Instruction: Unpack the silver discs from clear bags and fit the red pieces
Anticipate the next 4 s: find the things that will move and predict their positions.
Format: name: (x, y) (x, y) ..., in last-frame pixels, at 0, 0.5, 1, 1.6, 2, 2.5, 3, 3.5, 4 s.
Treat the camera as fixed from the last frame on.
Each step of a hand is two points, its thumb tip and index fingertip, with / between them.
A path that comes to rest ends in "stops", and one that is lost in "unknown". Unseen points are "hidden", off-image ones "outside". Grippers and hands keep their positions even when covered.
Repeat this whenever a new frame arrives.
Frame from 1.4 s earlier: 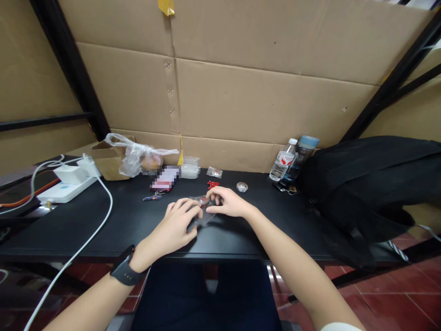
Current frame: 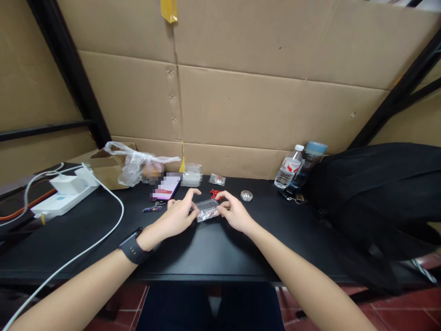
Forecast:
clear plastic bag: (207, 211) (209, 212) (208, 208) (210, 208) (210, 207) (212, 209) (213, 207) (232, 181) (230, 179)
silver disc set with red pieces: (209, 214) (209, 214) (209, 210) (212, 208) (211, 208) (212, 210) (216, 207) (233, 181) (230, 179)
left hand: (198, 209)/(202, 196) (202, 213)/(206, 212) (201, 211)/(205, 211) (204, 211)/(203, 215) (203, 208)/(204, 213) (204, 212)/(206, 214) (203, 210)/(203, 214) stops
right hand: (218, 208)/(216, 201) (218, 211)/(209, 210) (215, 209)/(210, 210) (217, 203)/(218, 202) (213, 219)/(213, 198) (215, 219)/(214, 203) (219, 217)/(215, 200) (237, 186)/(234, 179) (236, 183)/(235, 178)

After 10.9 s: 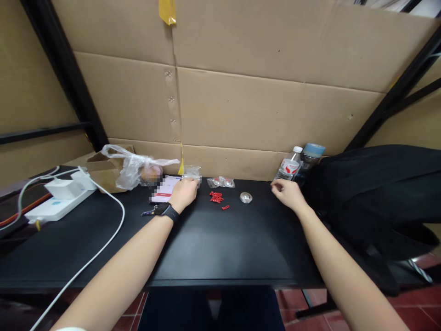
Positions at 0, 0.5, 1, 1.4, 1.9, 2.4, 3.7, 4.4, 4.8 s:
silver disc: (246, 197) (245, 197) (244, 188) (228, 191) (229, 192) (228, 194) (231, 218) stops
silver disc: hidden hidden (247, 200) hidden hidden hidden (246, 197) (241, 191) (227, 192)
small red piece: hidden hidden (224, 192) (225, 191) (225, 193) (226, 195) (231, 215) stops
left hand: (196, 189)/(200, 187) (229, 207)/(226, 206) (223, 193)/(223, 193) (224, 194)/(226, 196) (224, 195)/(226, 195) (224, 197)/(225, 200) (221, 202)/(222, 200) (220, 195)/(221, 196) (224, 194)/(226, 193)
right hand: (274, 190)/(270, 187) (247, 203)/(242, 191) (245, 194)/(245, 184) (230, 201)/(231, 189) (228, 203)/(230, 195) (230, 198)/(229, 198) (246, 201)/(242, 196) (239, 199)/(237, 189) (227, 202)/(229, 189)

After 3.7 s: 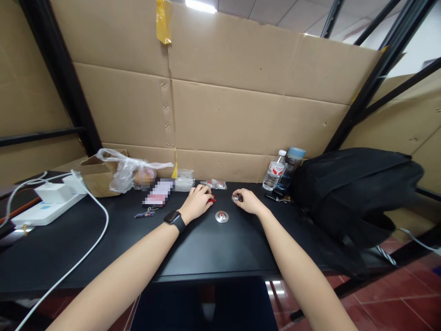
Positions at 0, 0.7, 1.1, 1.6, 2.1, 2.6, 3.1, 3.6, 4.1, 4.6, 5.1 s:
silver disc: (222, 216) (222, 216) (222, 216) (222, 216) (222, 216) (221, 215) (222, 205) (221, 193) (219, 195) (222, 193) (230, 198)
silver disc: (236, 198) (232, 192) (219, 193) (219, 192) (220, 196) (214, 200) (216, 195) (218, 193) (217, 195) (221, 193) (228, 199)
left hand: (213, 202)/(214, 201) (212, 195)/(213, 197) (216, 194)/(217, 194) (216, 193)/(217, 195) (218, 197)/(221, 194) (216, 198)/(216, 200) (213, 195)/(214, 197) (217, 194)/(217, 195) (217, 194)/(217, 195) (214, 203)/(218, 199) (214, 205)/(214, 205)
right hand: (237, 202)/(233, 197) (230, 199)/(228, 190) (219, 201)/(220, 190) (220, 195)/(221, 196) (221, 198)/(222, 200) (219, 209)/(220, 205) (224, 203)/(224, 205) (222, 194)/(223, 192) (220, 198)/(218, 187) (221, 202)/(221, 188) (228, 207)/(225, 195)

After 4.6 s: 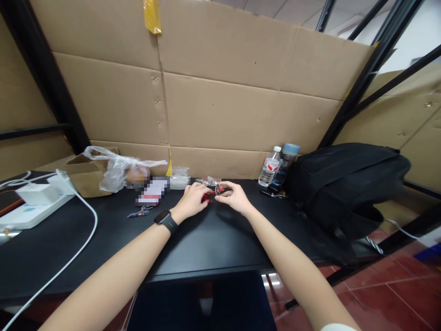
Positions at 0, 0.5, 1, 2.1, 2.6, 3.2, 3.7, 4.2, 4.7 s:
silver disc: (218, 190) (225, 195) (225, 196) (235, 213) (229, 209) (226, 204) (225, 200) (221, 207) (223, 202)
silver disc: (216, 190) (223, 196) (223, 197) (233, 214) (227, 210) (225, 205) (223, 201) (221, 207) (223, 202)
left hand: (210, 200)/(213, 196) (210, 202)/(210, 202) (176, 186)/(177, 189) (224, 227)/(228, 217) (222, 227)/(231, 219) (212, 215)/(223, 213) (217, 200)/(216, 202) (220, 210)/(220, 206) (215, 201)/(218, 200)
right hand: (216, 199)/(217, 185) (224, 204)/(221, 192) (223, 205)/(220, 193) (239, 218)/(238, 210) (232, 215)/(230, 208) (227, 201)/(227, 199) (231, 200)/(232, 200) (227, 208)/(226, 204) (227, 198)/(227, 203)

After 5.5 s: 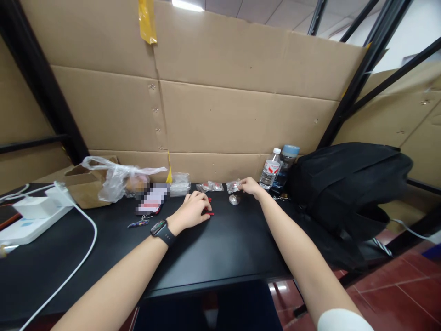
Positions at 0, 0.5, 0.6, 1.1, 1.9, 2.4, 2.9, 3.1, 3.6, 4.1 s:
silver disc: (234, 199) (234, 199) (234, 198) (234, 194) (216, 195) (216, 197) (222, 215) stops
small red piece: (211, 214) (214, 207) (214, 207) (213, 201) (210, 198) (216, 205) (222, 212) (219, 215) stops
left hand: (209, 214)/(210, 211) (212, 206)/(211, 208) (212, 206)/(212, 206) (212, 201)/(212, 202) (211, 197)/(213, 196) (214, 197)/(217, 191) (203, 204)/(209, 204) (208, 209)/(209, 210) (210, 199)/(209, 203) (204, 209)/(211, 205)
right hand: (237, 187)/(238, 190) (233, 196)/(234, 193) (234, 203)/(233, 196) (232, 203)/(230, 193) (212, 202)/(216, 197) (218, 198)/(219, 203) (223, 209)/(224, 213) (224, 209)/(225, 209) (235, 203)/(231, 198) (233, 200)/(229, 194)

